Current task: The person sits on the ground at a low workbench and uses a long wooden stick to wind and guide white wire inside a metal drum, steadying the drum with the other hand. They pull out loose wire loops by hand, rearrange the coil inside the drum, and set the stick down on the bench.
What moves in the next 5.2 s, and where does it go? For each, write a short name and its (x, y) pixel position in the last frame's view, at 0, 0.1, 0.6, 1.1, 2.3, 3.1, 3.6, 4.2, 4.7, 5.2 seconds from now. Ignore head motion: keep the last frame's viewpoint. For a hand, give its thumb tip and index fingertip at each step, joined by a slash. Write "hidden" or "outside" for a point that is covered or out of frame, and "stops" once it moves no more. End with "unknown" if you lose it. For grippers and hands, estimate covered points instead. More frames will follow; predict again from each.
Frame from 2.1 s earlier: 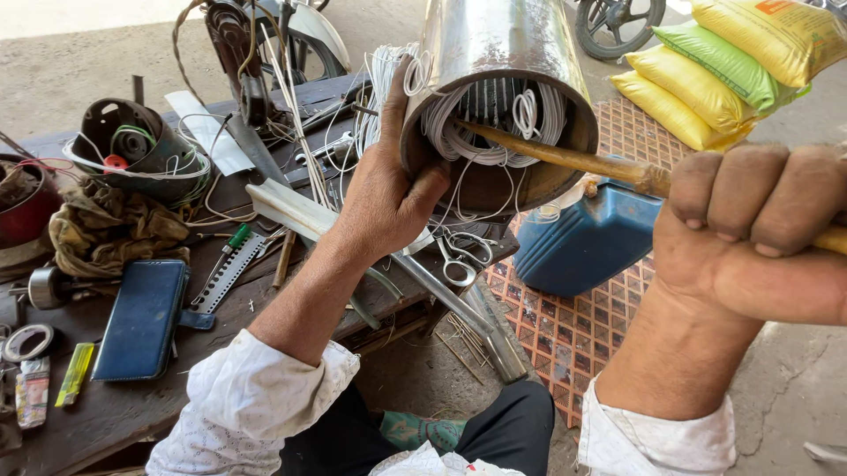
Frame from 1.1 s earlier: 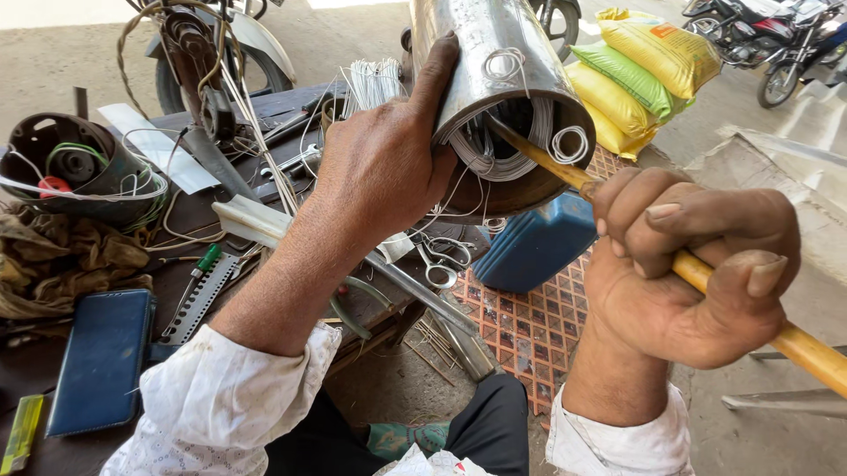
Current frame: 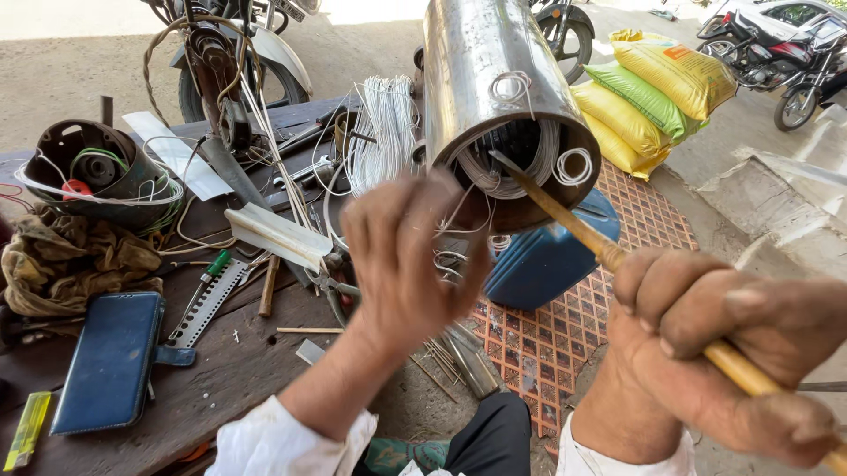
long wooden stick: (655, 294) (632, 294) (626, 318) (654, 336) (661, 307) (666, 294) (659, 275) (631, 275) (658, 299) (556, 372)
metal drum with white wire windings: (503, 112) (503, 112) (504, 109) (506, 120) (497, 125) (500, 119) (501, 123) (499, 130) (508, 175) (508, 175)
left hand: (489, 222)/(454, 160) (537, 282)/(547, 228) (549, 234)/(548, 201) (533, 236)/(554, 191) (457, 173)/(415, 119) (459, 154)/(409, 81) (455, 151)/(404, 88) (442, 160)/(415, 116) (365, 184)/(335, 142) (276, 342)/(269, 328)
right hand: (812, 436)/(744, 295) (738, 406)/(691, 313) (708, 365)/(723, 364) (775, 417)/(695, 313) (789, 388)/(697, 313) (745, 298)/(682, 280) (750, 313)/(676, 305) (726, 328)/(659, 327) (738, 348)/(705, 343) (523, 381)/(522, 378)

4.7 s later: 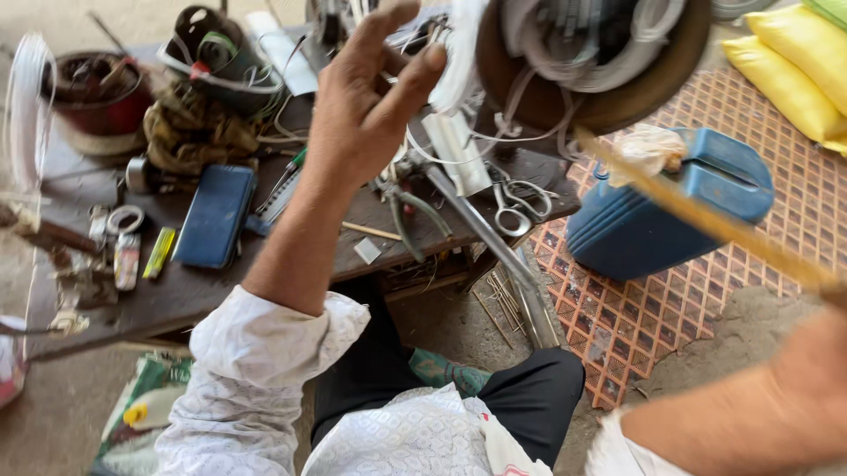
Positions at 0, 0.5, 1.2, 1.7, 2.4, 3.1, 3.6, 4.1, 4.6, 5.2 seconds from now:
long wooden stick: (781, 258) (618, 331) (477, 174) (480, 194) stops
dark-handled pliers: (405, 209) (405, 209) (405, 209) (410, 216) (434, 234) (400, 227) (399, 229) (398, 231) (406, 228) (399, 213)
folded white plastic sheet: (352, 129) (352, 129) (275, 147) (297, 171) stops
bundle of thin pale sticks: (372, 19) (372, 19) (372, 19) (358, 67) (366, 92) (354, 148) (340, 145) (368, 138) (373, 133) (368, 97)
short wooden sliver: (371, 231) (371, 231) (371, 231) (371, 231) (371, 231) (371, 231) (371, 231) (371, 231) (408, 245) (554, 186)
left hand: (430, 70)/(408, 22) (344, 238)/(340, 224) (372, 186)/(351, 183) (400, 161)/(397, 148) (374, 153)/(366, 133) (356, 219)/(344, 187) (346, 251)/(347, 240) (387, 272)/(385, 258) (399, 260)/(397, 247) (471, 227)/(464, 170)
right hand: outside/(838, 329) (582, 333)/(582, 330) (484, 202)/(479, 176) (402, 272)/(424, 240) (441, 255)/(451, 256) (398, 267)/(419, 252) (404, 270)/(425, 259) (411, 275)/(428, 255) (407, 271)/(424, 235) (584, 258)/(589, 255)

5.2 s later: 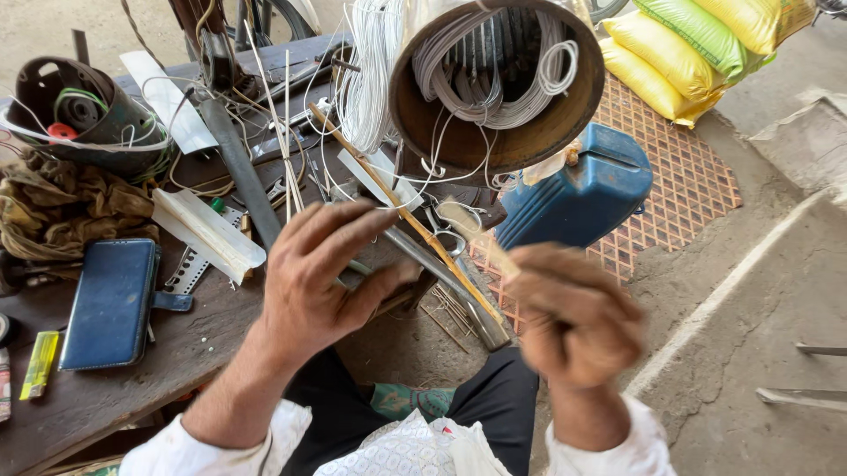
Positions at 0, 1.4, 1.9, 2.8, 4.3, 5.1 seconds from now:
metal drum with white wire windings: (496, 73) (496, 73) (494, 7) (501, 9) (499, 12) (518, 110)
short wooden sliver: (487, 247) (490, 115) (506, 87) (486, 87) (460, 105) (467, 107)
left hand: (407, 268)/(390, 213) (424, 169)/(371, 110) (466, 195)/(482, 139) (476, 195)/(482, 143) (469, 230)/(459, 212) (289, 278)/(271, 271)
right hand: (520, 282)/(524, 280) (489, 146)/(498, 143) (524, 128)/(535, 124) (507, 123)/(515, 116) (485, 161)/(477, 137) (423, 269)/(433, 261)

